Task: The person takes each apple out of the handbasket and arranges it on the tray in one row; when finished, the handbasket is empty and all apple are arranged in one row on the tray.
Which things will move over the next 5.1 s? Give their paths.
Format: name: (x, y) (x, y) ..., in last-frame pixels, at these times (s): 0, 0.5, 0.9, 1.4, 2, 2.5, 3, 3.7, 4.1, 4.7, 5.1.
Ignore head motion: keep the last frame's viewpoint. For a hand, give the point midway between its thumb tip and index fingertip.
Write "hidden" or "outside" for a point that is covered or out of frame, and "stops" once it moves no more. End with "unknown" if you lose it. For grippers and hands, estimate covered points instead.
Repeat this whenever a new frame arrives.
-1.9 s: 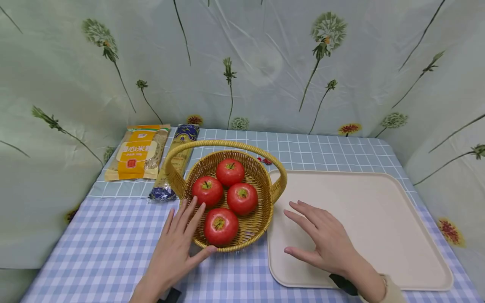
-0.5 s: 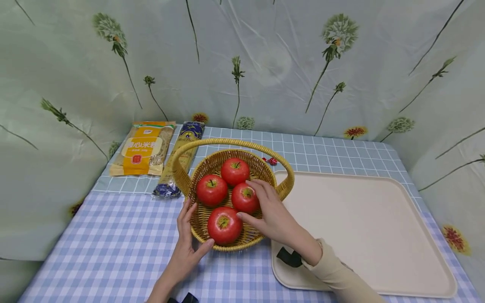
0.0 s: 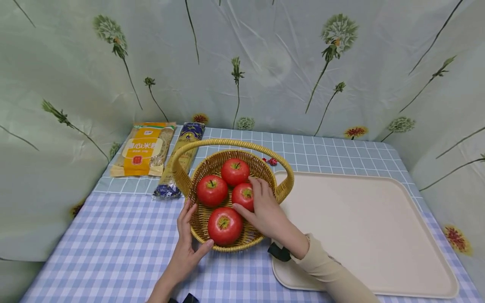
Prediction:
red apple: (245, 198) (245, 197) (244, 197) (244, 197) (245, 195) (245, 199) (254, 209) (267, 222) (287, 222) (304, 215) (309, 211)
right hand: (239, 192) (239, 192) (238, 194) (238, 195) (238, 193) (239, 198) (246, 208) (258, 224) (279, 220) (299, 214) (305, 209)

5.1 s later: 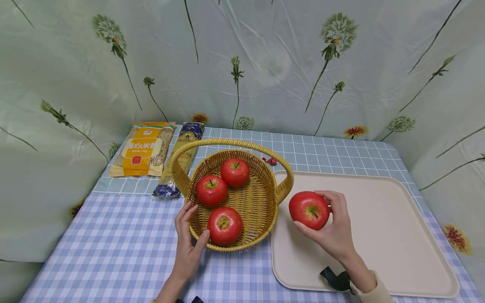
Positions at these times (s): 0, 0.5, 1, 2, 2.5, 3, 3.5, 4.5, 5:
right hand: (305, 209) (303, 208) (301, 209) (300, 206) (300, 205) (301, 204) (300, 208) (240, 217) (227, 221)

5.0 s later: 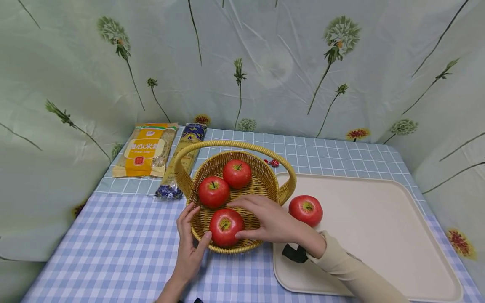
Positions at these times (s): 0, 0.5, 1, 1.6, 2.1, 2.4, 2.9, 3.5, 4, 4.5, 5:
red apple: (227, 227) (227, 227) (226, 228) (226, 228) (226, 226) (228, 223) (231, 215) (238, 213) (249, 217) (267, 222) (295, 219)
right hand: (229, 222) (226, 223) (221, 224) (219, 226) (218, 223) (220, 220) (223, 214) (232, 210) (245, 215) (265, 220) (294, 218)

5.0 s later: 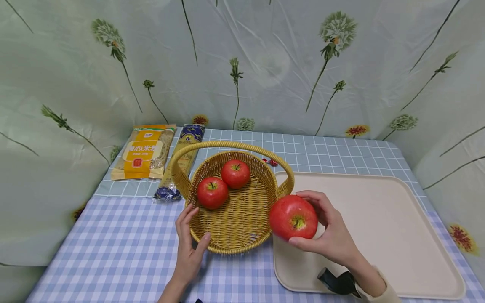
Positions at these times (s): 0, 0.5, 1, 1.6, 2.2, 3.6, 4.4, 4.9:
red apple: (293, 219) (318, 208) (335, 199) (342, 201) (341, 205) (339, 210) stops
right hand: (292, 217) (319, 205) (338, 195) (347, 197) (345, 201) (343, 207) (344, 206) (344, 202)

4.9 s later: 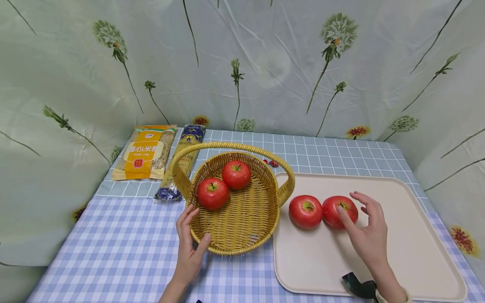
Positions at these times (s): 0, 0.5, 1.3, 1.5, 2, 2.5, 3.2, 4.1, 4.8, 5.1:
right hand: (345, 203) (319, 206) (248, 202) (240, 193) (232, 173) (232, 167) (233, 168) (232, 171) (231, 167) (230, 164)

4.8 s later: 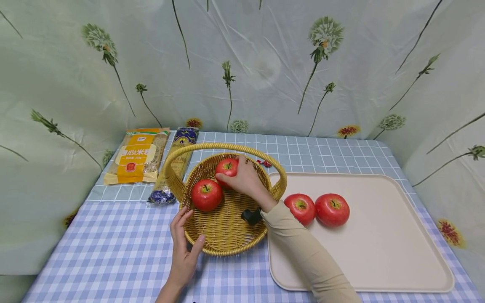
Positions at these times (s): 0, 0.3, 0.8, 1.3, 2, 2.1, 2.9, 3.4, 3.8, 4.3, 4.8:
red apple: (229, 171) (228, 169) (227, 167) (225, 168) (226, 181) (227, 184) (254, 207) (280, 211) (301, 213) (328, 208) (355, 201)
right hand: (225, 168) (223, 165) (222, 164) (220, 165) (220, 178) (221, 181) (250, 205) (279, 210) (301, 212) (331, 206) (358, 199)

